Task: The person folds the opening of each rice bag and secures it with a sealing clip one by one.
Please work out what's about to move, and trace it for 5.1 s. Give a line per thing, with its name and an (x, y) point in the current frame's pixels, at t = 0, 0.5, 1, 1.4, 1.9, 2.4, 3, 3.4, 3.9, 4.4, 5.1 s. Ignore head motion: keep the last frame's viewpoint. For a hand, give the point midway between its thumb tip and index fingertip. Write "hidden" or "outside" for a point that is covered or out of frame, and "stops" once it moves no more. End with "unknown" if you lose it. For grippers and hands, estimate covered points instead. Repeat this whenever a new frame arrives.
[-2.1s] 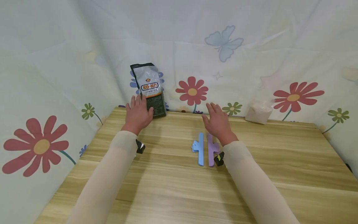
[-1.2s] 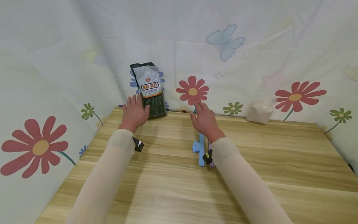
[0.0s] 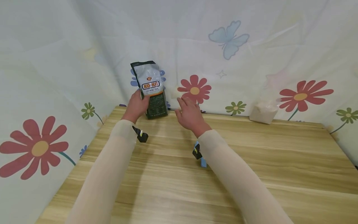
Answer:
green and silver KO-KO rice bag: (152, 90) (151, 90) (151, 90) (152, 90) (153, 91) (154, 95) (155, 97) (155, 96) (160, 100) (165, 102) (172, 109)
left hand: (142, 91) (140, 86) (138, 80) (139, 80) (140, 81) (141, 87) (142, 90) (142, 88) (145, 87) (151, 88) (158, 94)
right hand: (174, 105) (171, 105) (169, 101) (169, 98) (167, 92) (165, 87) (165, 89) (165, 88) (170, 91) (176, 96) (183, 101)

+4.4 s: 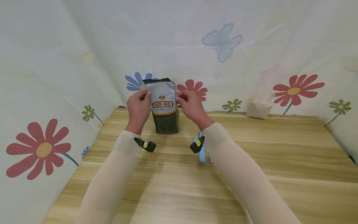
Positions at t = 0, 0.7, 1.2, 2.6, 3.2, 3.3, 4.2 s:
green and silver KO-KO rice bag: (163, 106) (170, 112) (174, 115) (174, 117) stops
left hand: (149, 93) (156, 99) (160, 102) (157, 99) (162, 85) (165, 85) (171, 95)
right hand: (173, 99) (180, 104) (185, 108) (177, 98) stops

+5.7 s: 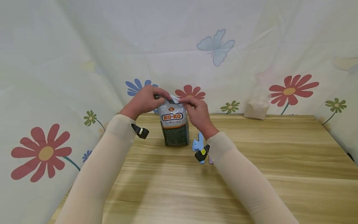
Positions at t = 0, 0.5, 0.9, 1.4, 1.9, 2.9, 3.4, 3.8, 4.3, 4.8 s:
right hand: (177, 102) (177, 103) (170, 98) (170, 100) (173, 101) (175, 101) (176, 102) (182, 104) (192, 111) (198, 113)

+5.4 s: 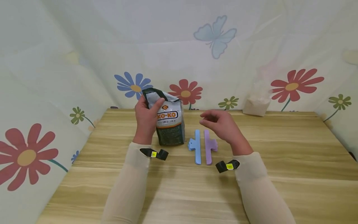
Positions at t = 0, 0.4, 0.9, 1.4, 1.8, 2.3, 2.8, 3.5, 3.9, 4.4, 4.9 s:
purple sealing clip: (209, 146) (209, 146) (209, 146) (209, 146) (209, 146) (208, 147) (212, 145) (209, 134) (208, 129) (207, 121) (205, 118)
right hand: (196, 120) (199, 124) (203, 130) (206, 137) (209, 141) (210, 143) (208, 139) (206, 129) (208, 124) (206, 118) (206, 116)

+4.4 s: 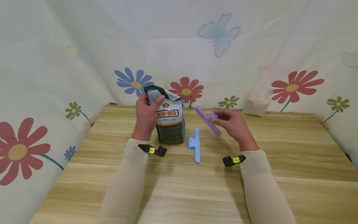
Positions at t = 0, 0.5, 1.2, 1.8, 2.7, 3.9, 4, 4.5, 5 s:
purple sealing clip: (208, 120) (206, 117) (206, 117) (204, 115) (204, 113) (195, 108) (194, 109) (191, 108) (188, 106)
right hand: (207, 117) (207, 115) (207, 114) (205, 113) (206, 111) (196, 105) (195, 105) (191, 104) (188, 102)

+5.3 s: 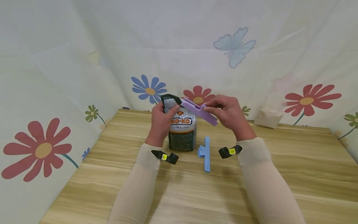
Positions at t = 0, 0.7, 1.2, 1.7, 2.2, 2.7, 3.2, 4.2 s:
purple sealing clip: (200, 112) (195, 109) (193, 108) (189, 106) (186, 105) (185, 104) stops
right hand: (200, 108) (195, 106) (192, 104) (189, 103) (187, 101) stops

